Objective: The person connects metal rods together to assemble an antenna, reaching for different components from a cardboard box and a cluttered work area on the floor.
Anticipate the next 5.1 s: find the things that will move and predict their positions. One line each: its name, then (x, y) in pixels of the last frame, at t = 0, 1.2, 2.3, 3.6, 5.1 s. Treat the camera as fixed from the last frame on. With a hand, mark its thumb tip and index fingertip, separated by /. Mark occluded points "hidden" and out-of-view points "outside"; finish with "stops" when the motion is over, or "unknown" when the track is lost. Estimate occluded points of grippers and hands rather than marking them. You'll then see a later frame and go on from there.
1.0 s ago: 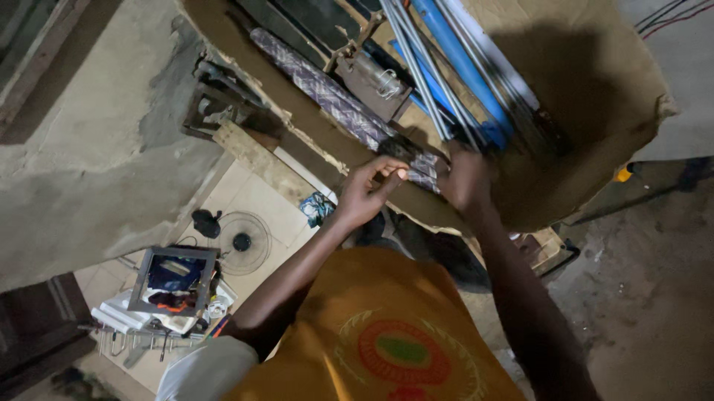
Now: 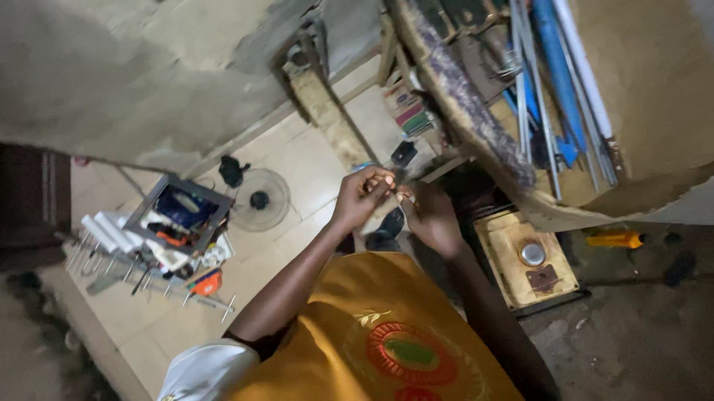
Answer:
small screw: (395, 188) (322, 301) outside outside outside
left hand: (390, 183)/(392, 178) (314, 300)/(315, 295) outside outside outside
right hand: (402, 198)/(405, 189) (332, 307)/(327, 299) outside outside outside

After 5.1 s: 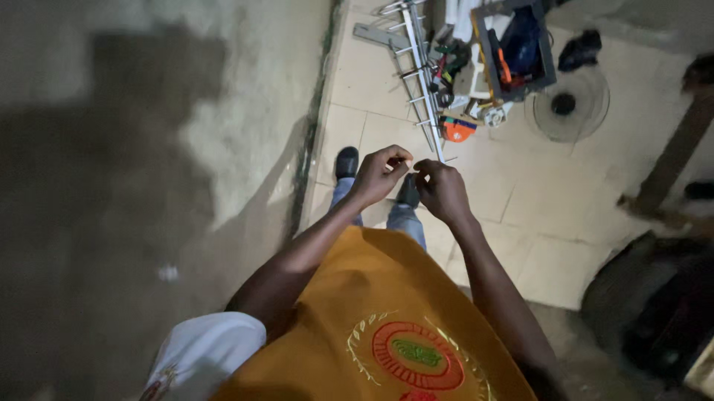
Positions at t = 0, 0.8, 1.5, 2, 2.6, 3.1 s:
long thin metal rod: (402, 74) (402, 74) (415, 111) (400, 105) (395, 56) (423, 26)
small screw: (412, 169) (396, 155) (393, 139) (385, 143) (377, 149) (403, 135)
left hand: (408, 163)/(408, 159) (398, 159)/(400, 152) (397, 141)/(398, 136) (387, 146)/(388, 141) (381, 151)/(380, 146) (411, 138)/(412, 132)
right hand: (418, 178)/(415, 168) (416, 174)/(421, 169) (419, 150)/(426, 140) (408, 147)/(409, 141) (405, 149)/(408, 147) (417, 158)/(428, 151)

